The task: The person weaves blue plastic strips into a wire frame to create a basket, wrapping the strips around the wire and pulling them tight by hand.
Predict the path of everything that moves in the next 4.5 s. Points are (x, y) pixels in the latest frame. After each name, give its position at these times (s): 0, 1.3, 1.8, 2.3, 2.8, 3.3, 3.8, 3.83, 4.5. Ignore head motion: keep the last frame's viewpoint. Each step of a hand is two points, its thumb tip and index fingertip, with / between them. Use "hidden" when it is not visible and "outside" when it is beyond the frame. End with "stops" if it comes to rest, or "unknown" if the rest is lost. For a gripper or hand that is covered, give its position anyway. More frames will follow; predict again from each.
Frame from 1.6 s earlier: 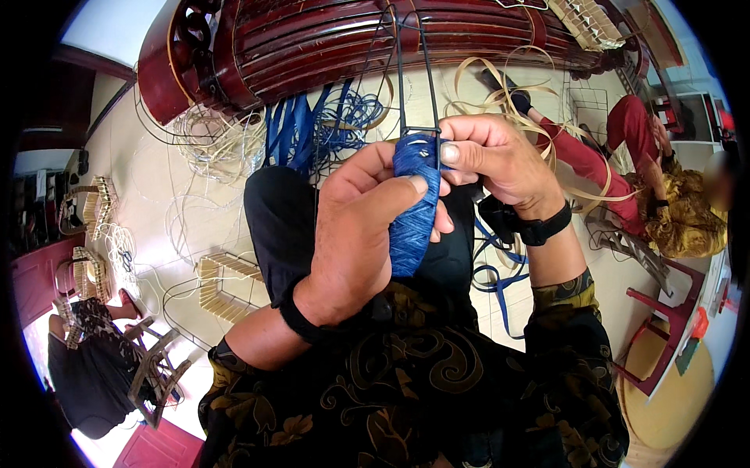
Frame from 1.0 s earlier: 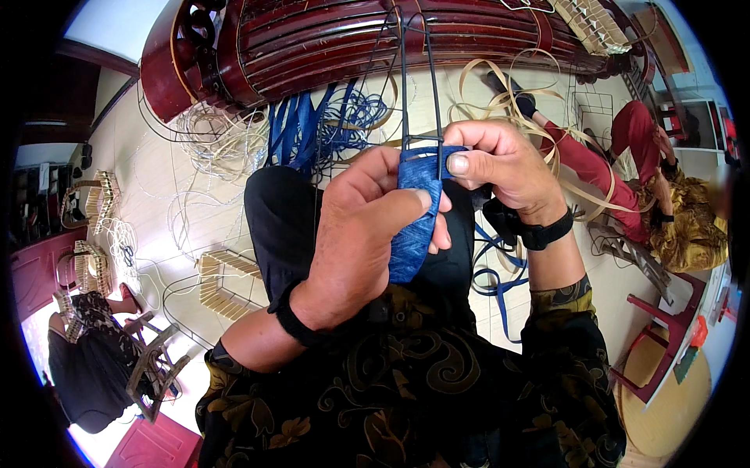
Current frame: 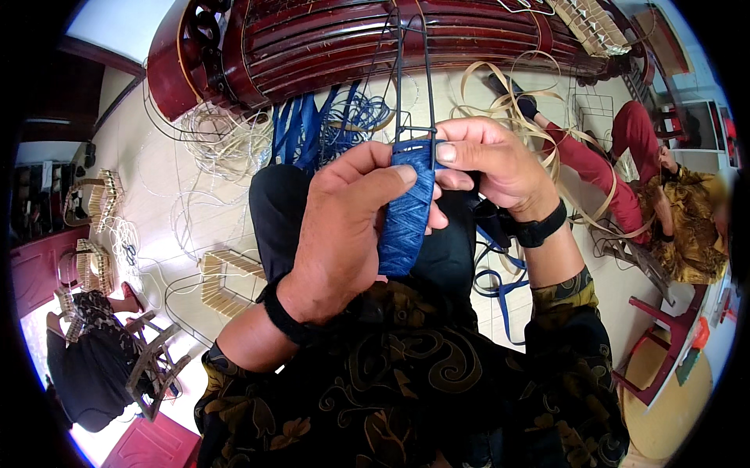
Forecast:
black wire basket frame with blue-wrapped handle: (411, 193) (415, 197) (419, 203) (428, 207) (427, 210) (431, 219) (429, 218) (430, 219) (421, 219)
long blue plastic strip: (439, 153) (449, 165) (451, 173) (458, 177) (460, 173) (455, 180) (457, 180) (458, 178) (461, 155)
left hand: (404, 171)/(415, 162) (405, 189)/(396, 146) (408, 194)/(398, 153) (415, 208)/(408, 159) (414, 158)/(444, 157) (419, 158)/(440, 173) (419, 162)/(437, 179) (418, 162)/(438, 177) (416, 169)/(443, 160)
right hand: (435, 146)/(431, 169) (447, 146)/(433, 160) (448, 153)/(443, 174) (459, 154)/(459, 181) (459, 153)/(467, 182) (457, 168)/(468, 197) (461, 166)/(473, 198) (462, 165)/(475, 197) (443, 123)/(461, 164)

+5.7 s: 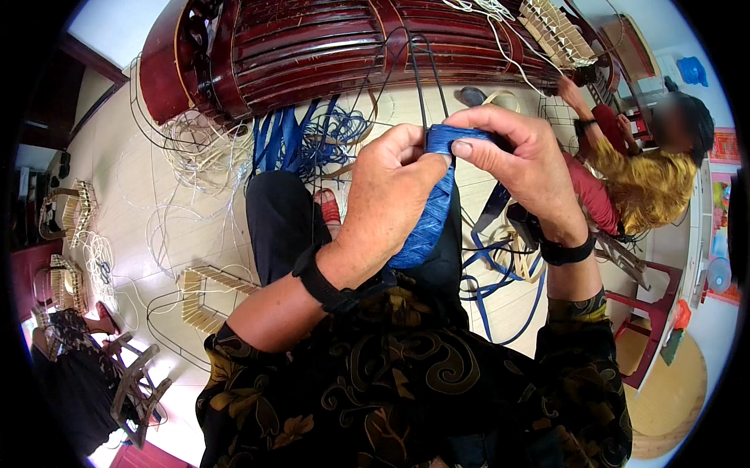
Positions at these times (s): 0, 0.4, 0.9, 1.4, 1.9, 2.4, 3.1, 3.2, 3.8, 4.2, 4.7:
long blue plastic strip: (464, 138) (474, 146) (470, 139) (424, 111) (401, 110) (397, 106) (457, 125) (456, 128) (457, 162) (458, 159) (445, 147)
left hand: (444, 155)/(445, 152) (445, 155)/(446, 145) (442, 153)/(448, 128) (423, 147)/(422, 129) (380, 114)/(397, 90) (390, 119)/(387, 99) (409, 126)/(408, 123) (421, 145)/(427, 144) (435, 165)/(435, 171) (428, 154)/(437, 135) (412, 140)/(420, 141)
right hand: (458, 148)/(452, 130) (482, 169)/(486, 131) (483, 178)/(471, 107) (422, 127)/(424, 77) (412, 131)/(418, 91) (405, 125)/(408, 92) (476, 134)/(474, 114) (471, 139)/(469, 121) (480, 171)/(475, 153) (473, 149)/(464, 144) (465, 161)/(462, 138)

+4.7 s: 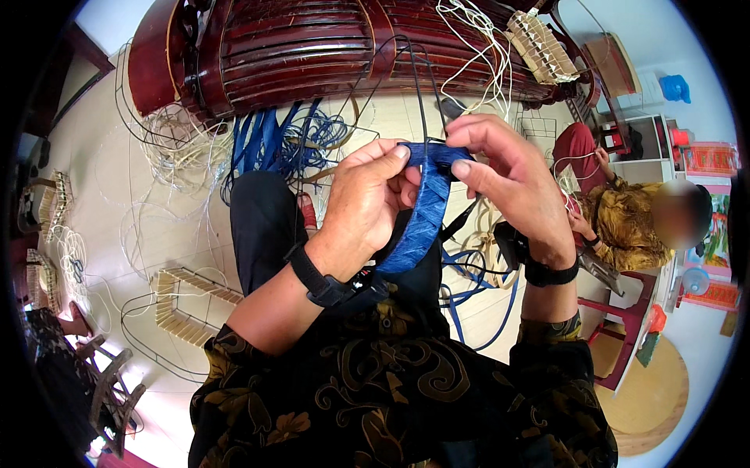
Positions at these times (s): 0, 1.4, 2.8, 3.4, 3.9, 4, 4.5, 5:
black wire basket frame with blue-wrapped handle: (430, 202) (414, 199) (414, 199) (414, 199) (409, 206) (406, 206) (401, 202) (398, 204)
long blue plastic strip: (436, 154) (384, 119) (326, 50) (384, 104) (390, 123) (353, 114) (359, 86) (336, 98)
left hand: (403, 146)/(411, 148) (333, 109)/(345, 105) (294, 63)/(288, 64) (390, 89)/(376, 118) (384, 95)/(375, 135) (400, 112)/(384, 148) (301, 54)/(306, 70) (259, 51)/(327, 57)
right hand: (457, 169)/(454, 146) (453, 152)/(451, 153) (336, 55)/(353, 64) (305, 59)/(328, 58) (438, 166)/(423, 192) (430, 162)/(409, 178) (428, 162)/(407, 161) (426, 164)/(405, 160)

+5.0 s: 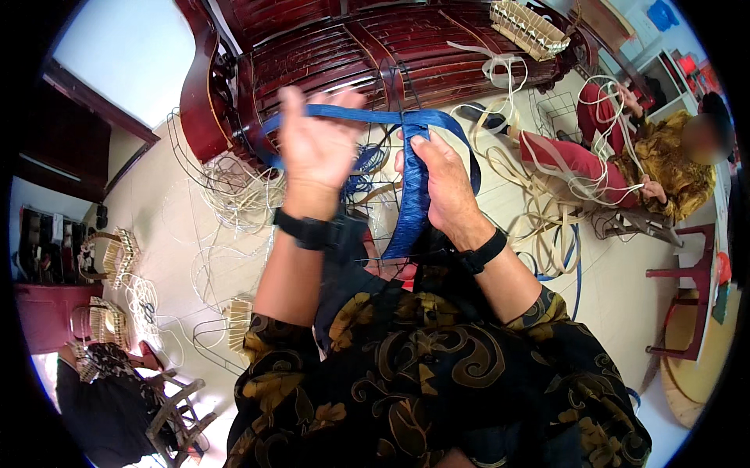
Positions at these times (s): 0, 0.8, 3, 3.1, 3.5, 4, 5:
black wire basket frame with blue-wrapped handle: (414, 181) (416, 183) (393, 184) (417, 186) (418, 186) (418, 185) (427, 185)
long blue plastic strip: (346, 113) (342, 117) (259, 149) (288, 149) (358, 121) (287, 139) (389, 133)
left hand: (282, 92)/(332, 88) (345, 94)/(389, 104) (94, 225)/(97, 208) (101, 228)/(117, 207) (355, 122)/(376, 113) (152, 200)/(148, 184) (388, 123)/(386, 139)
right hand: (416, 137)/(402, 140) (418, 136)/(402, 136) (401, 140)/(387, 140) (412, 140)/(397, 141) (422, 140)/(406, 133) (424, 143)/(410, 143) (428, 144)/(412, 138)

